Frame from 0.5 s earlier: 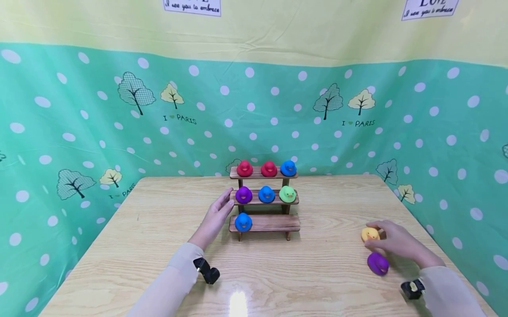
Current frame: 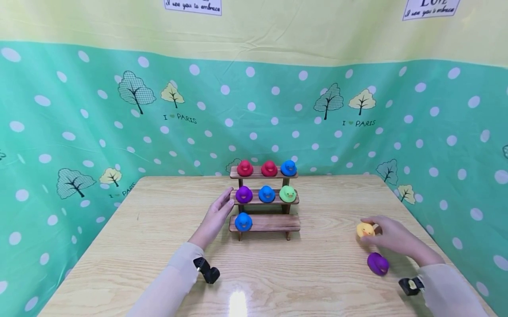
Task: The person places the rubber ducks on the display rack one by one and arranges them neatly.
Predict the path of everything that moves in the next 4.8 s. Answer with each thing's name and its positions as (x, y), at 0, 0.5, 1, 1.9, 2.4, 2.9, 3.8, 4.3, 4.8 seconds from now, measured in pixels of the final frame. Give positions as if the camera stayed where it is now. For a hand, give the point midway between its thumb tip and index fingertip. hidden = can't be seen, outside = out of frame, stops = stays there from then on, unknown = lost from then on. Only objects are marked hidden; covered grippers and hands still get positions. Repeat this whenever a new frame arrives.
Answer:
yellow rubber duck: (365, 231) (355, 226) (337, 224) (289, 224) (273, 224) (267, 221) stops
right hand: (360, 232) (350, 227) (331, 226) (283, 227) (268, 226) (263, 222) (264, 222) (271, 226) (287, 230)

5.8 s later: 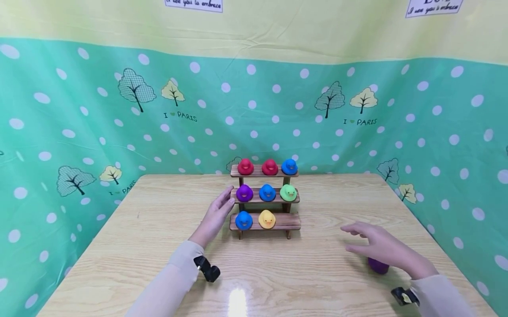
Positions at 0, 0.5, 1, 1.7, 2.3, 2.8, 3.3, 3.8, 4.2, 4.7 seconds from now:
purple rubber duck: (378, 265) (378, 265) (378, 265) (380, 262) (371, 256) (345, 242) (319, 231) (303, 225) (294, 223) hidden
right hand: (342, 239) (358, 253) (367, 264) (371, 267) (361, 260) (336, 245) (312, 234) (295, 227) (286, 224) unknown

